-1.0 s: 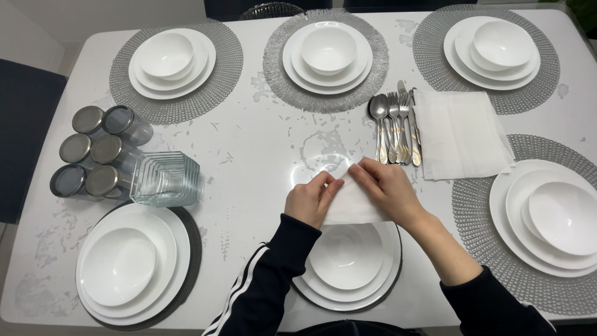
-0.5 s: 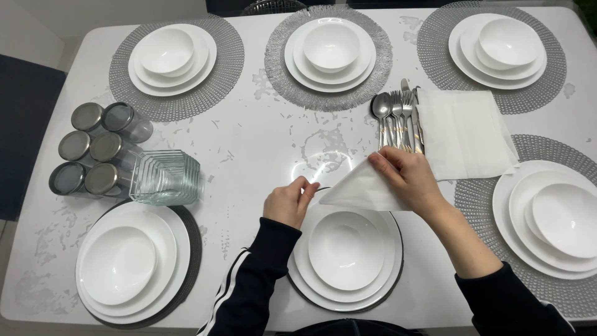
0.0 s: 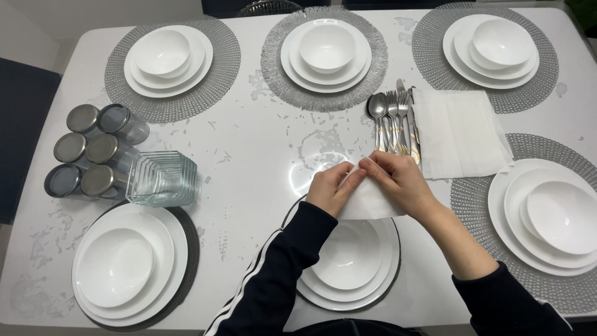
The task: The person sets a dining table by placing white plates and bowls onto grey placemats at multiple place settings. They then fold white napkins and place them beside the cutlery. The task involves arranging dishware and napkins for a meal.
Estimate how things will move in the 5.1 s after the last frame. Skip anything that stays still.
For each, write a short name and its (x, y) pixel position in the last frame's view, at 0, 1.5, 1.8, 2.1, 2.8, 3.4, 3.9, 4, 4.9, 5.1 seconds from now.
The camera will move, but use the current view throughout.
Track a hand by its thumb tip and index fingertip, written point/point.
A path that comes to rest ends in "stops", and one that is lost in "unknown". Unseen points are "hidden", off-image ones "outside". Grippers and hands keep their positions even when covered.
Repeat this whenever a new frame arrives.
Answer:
folded white napkin: (368, 199) (314, 189) (256, 197) (212, 205) (38, 237) (64, 256) (69, 265) (68, 266) stops
left hand: (362, 171)/(359, 180) (303, 202)/(299, 200) (261, 204)/(261, 196) (225, 203)/(227, 208) (63, 241)/(73, 238) (77, 255)/(85, 261) (75, 276)/(70, 273) (74, 276)/(71, 275) (71, 280)/(69, 280) (71, 279)/(67, 282)
right hand: (362, 162)/(367, 176) (363, 174)/(366, 175) (310, 167)/(315, 162) (263, 171)/(270, 166) (254, 173)/(255, 175) (278, 177)/(279, 184) (277, 183)/(278, 186) stops

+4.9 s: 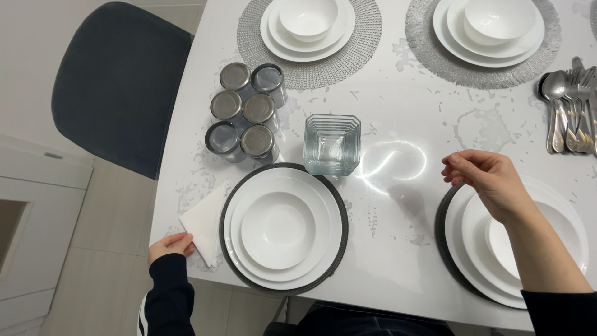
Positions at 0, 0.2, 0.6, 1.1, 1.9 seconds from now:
left hand: (191, 236)/(188, 237) (192, 235)/(187, 237) (192, 236)/(186, 238) (206, 192)/(204, 191) (454, 159)/(451, 152)
right hand: (452, 159)/(445, 165) (453, 158)/(446, 164) (455, 156)/(448, 161) (478, 165)/(468, 168) outside

